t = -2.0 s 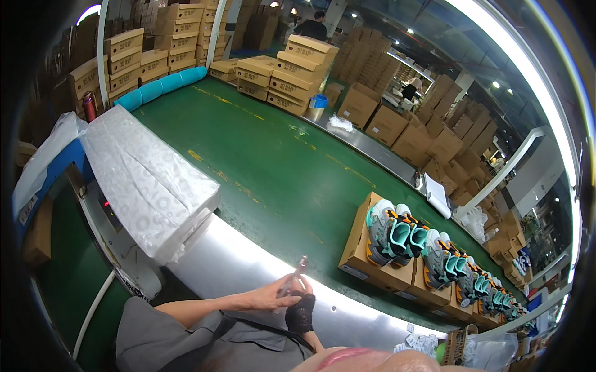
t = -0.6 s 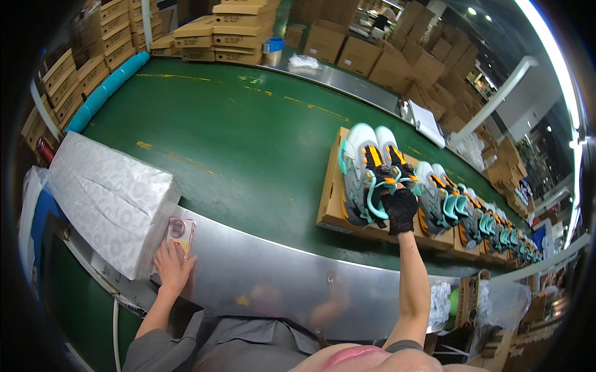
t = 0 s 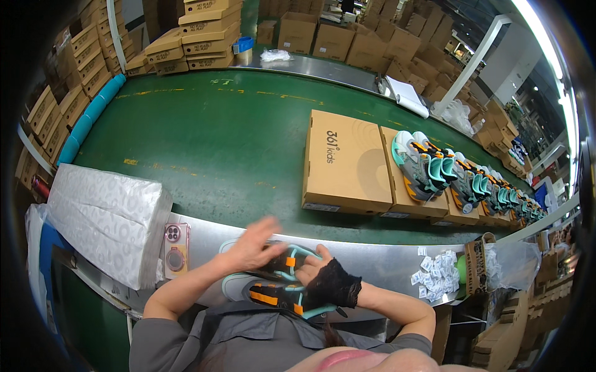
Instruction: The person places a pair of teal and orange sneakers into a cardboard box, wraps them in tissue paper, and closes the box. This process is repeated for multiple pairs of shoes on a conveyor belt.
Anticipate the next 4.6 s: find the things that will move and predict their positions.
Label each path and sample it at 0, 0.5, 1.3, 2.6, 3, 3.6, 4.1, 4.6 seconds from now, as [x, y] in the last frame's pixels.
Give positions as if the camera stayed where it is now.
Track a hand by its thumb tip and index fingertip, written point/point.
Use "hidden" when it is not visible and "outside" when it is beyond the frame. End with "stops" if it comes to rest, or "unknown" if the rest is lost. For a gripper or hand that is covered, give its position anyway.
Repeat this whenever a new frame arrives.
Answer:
cardboard shoe box: [346, 164] [346, 161] [206, 160] stops
patterned white tissue sheet: hidden hidden hidden [144, 155] [265, 156] [283, 172] [325, 122] [313, 146]
patterned white tissue sheet: hidden hidden hidden hidden hidden [247, 106] [167, 149] [120, 176]
left hand: [282, 246]/[279, 239] [297, 222]/[287, 198] [234, 211]/[230, 195] [102, 110]/[113, 105] [285, 66]/[289, 70] [249, 97]/[258, 87] [143, 151]/[139, 150] [155, 163]/[162, 144]
right hand: [307, 285]/[308, 278] [338, 208]/[341, 184] [397, 262]/[405, 264] [268, 234]/[270, 184] [321, 139]/[322, 129] [345, 120]/[345, 127] [444, 139]/[437, 147] [453, 176]/[448, 180]

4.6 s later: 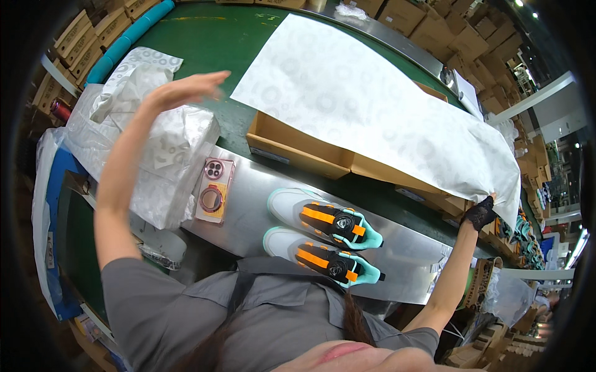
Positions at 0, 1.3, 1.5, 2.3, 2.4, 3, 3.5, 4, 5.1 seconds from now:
teal and orange sneaker: [321, 258] [266, 135] [268, 141] hidden hidden hidden hidden hidden hidden
teal and orange sneaker: [324, 219] [324, 219] [324, 219] [312, 177] [290, 118] hidden hidden hidden hidden
teal and orange sneaker: [462, 165] [462, 165] [462, 165] [462, 165] [462, 165] [462, 165] [462, 165] [462, 165] [426, 138]
teal and orange sneaker: [474, 161] [474, 161] [474, 161] [474, 161] [474, 161] [474, 161] [474, 161] [474, 161] [452, 130]
cardboard shoe box: [303, 149] [303, 149] [303, 149] [303, 149] [303, 149] [320, 101] [314, 110] [339, 215] [76, 263]
patterned white tissue sheet: [372, 112] [352, 110] [341, 114] [338, 113] [338, 113] [338, 113] hidden hidden hidden
left hand: [209, 91]/[217, 72] [284, 72]/[289, 75] [297, 99]/[297, 87] [283, 183]/[285, 157] [268, 117]/[277, 115] [278, 84]/[283, 87] [267, 87]/[285, 95] [277, 206]/[288, 171] [82, 283]/[91, 267]
right hand: [494, 191]/[487, 191] [278, 110]/[278, 103] [305, 137]/[310, 124] [361, 213]/[346, 207] [346, 201]/[336, 193] [351, 157]/[358, 134] [355, 143]/[346, 121] [341, 132]/[359, 115] [432, 162]/[446, 143]

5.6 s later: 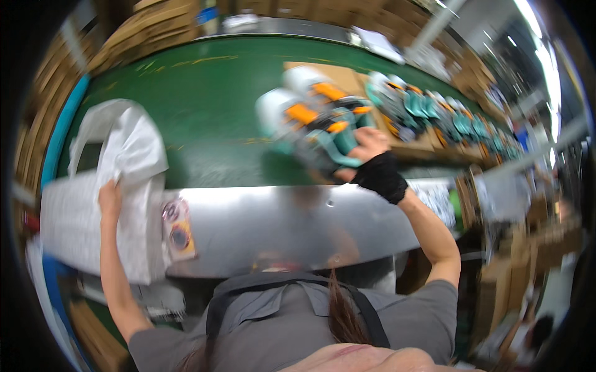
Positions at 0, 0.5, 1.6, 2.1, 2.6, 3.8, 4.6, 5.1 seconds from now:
teal and orange sneaker: [305, 133] [267, 251] [267, 251] [267, 251] [267, 251] [267, 251] [246, 130] [219, 159]
teal and orange sneaker: [331, 100] [268, 214] stops
cardboard shoe box: [345, 93] [329, 108] [250, 135] [259, 138] stops
patterned white tissue sheet: [126, 158] [184, 94] [184, 105] [185, 107] [274, 71] [296, 113] [289, 119] [256, 109]
left hand: [119, 180]/[117, 183] [187, 141]/[190, 147] [195, 142]/[193, 144] [191, 125]/[186, 133] [360, 104]/[345, 100] [188, 141]/[190, 143] [150, 118]/[150, 120] [214, 82]/[226, 97]
right hand: [344, 174]/[353, 156] [302, 167]/[300, 153] [362, 160]/[361, 164] [363, 174]/[357, 178] [352, 110]/[354, 100] [373, 163]/[376, 141] [272, 159]/[269, 146] [220, 159]/[223, 145]

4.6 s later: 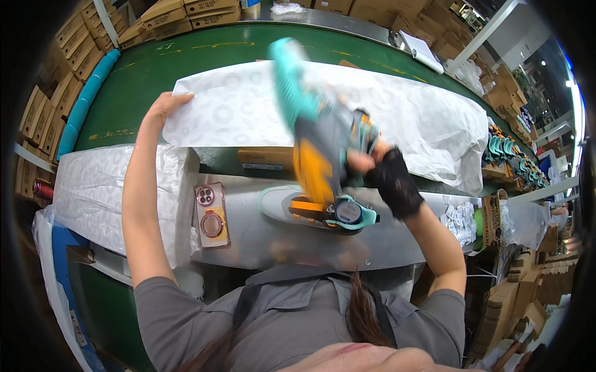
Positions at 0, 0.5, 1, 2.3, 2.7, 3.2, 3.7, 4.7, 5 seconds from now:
teal and orange sneaker: [319, 126] [269, 148] hidden hidden hidden hidden hidden hidden hidden
teal and orange sneaker: [440, 127] [440, 127] [440, 127] [440, 127] [440, 127] [440, 127] [414, 114] [316, 247] [319, 251]
teal and orange sneaker: [460, 122] [460, 122] [460, 122] [460, 122] [460, 122] [460, 122] [439, 115] [326, 212] [329, 216]
cardboard shoe box: [267, 156] [267, 156] [267, 156] [291, 108] [299, 127] [329, 138] [308, 139] hidden hidden
cardboard shoe box: [441, 157] [441, 157] [441, 157] [441, 157] [441, 157] [441, 157] [441, 157] [441, 157] [413, 123]
patterned white tissue sheet: [345, 116] [316, 102] [317, 100] hidden hidden hidden hidden hidden hidden
left hand: [194, 95]/[192, 98] [274, 66]/[283, 84] [286, 146]/[273, 110] [245, 111]/[248, 118] [252, 104]/[258, 111] [265, 139]/[269, 141] [238, 132]/[255, 130] [288, 167]/[286, 160] [344, 189]/[331, 182]
right hand: [350, 162]/[342, 146] [273, 149]/[276, 134] [378, 194]/[380, 194] [340, 155]/[329, 135] [345, 163]/[331, 136] [300, 203]/[298, 186] [416, 138]/[428, 117] [355, 251]/[359, 237] [388, 164]/[393, 142]

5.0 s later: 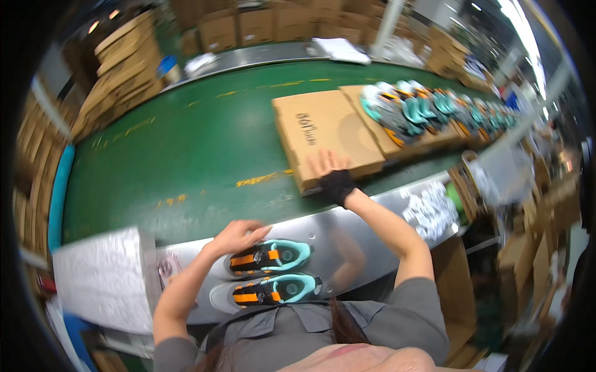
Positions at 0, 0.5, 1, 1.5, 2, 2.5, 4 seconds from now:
cardboard shoe box: [326, 135] [286, 152] [204, 180] [223, 183] stops
left hand: [266, 230]/[260, 225] [272, 213]/[264, 215] [221, 228]/[196, 192] [199, 221]/[191, 209] [122, 278]/[115, 272] [142, 254]/[137, 250] [142, 246]/[139, 246]
right hand: [316, 186]/[311, 163] [327, 188]/[334, 159] [319, 149]/[321, 130] [386, 195]/[400, 188] [393, 203]/[404, 191] [378, 213]/[381, 214] [370, 228]/[372, 229]

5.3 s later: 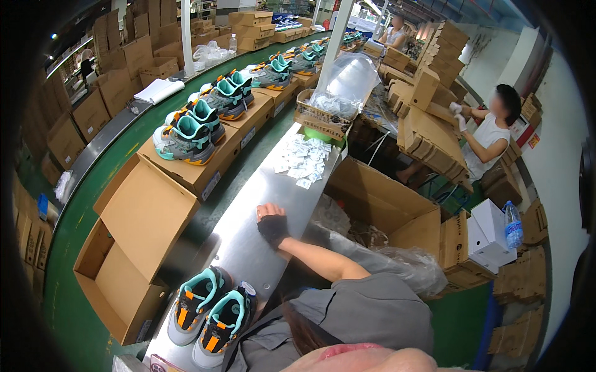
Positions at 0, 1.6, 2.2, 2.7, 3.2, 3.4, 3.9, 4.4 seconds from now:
patterned white tissue sheet: hidden outside outside outside hidden outside [93, 270] [135, 195]
right hand: [259, 214]/[260, 211] [260, 254]/[257, 251] [261, 249]/[259, 247] [287, 279]/[281, 274] [330, 281]/[324, 274] [284, 313]/[270, 286] [122, 234]/[123, 231] [203, 112]/[206, 112]

